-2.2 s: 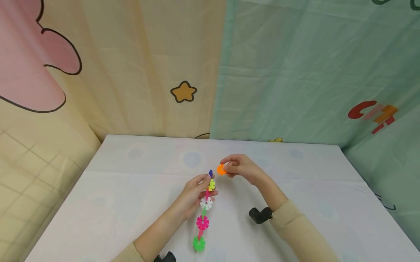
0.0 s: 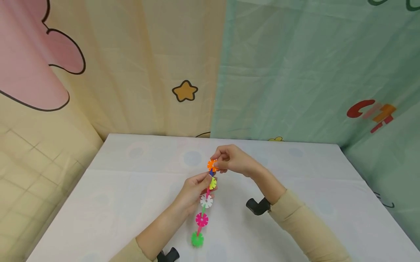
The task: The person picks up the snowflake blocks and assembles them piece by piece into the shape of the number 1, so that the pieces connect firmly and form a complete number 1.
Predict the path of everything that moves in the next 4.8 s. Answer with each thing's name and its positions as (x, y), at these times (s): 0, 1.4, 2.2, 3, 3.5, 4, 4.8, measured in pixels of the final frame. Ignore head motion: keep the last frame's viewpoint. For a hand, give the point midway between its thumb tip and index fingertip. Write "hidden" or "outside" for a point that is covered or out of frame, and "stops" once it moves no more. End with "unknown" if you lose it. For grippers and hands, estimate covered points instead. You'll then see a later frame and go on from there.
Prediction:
multicolored snowflake block chain: (205, 206) (208, 203) (211, 194) (213, 189) (219, 184) (221, 179) (220, 176)
orange snowflake block: (213, 165) (215, 161) (207, 153) (210, 151) (212, 149) (217, 148) (221, 151)
left hand: (212, 176) (213, 173) (208, 165) (209, 162) (212, 162) (216, 158) (216, 158)
right hand: (212, 165) (217, 161) (216, 190) (216, 191) (220, 187) (222, 181) (222, 178)

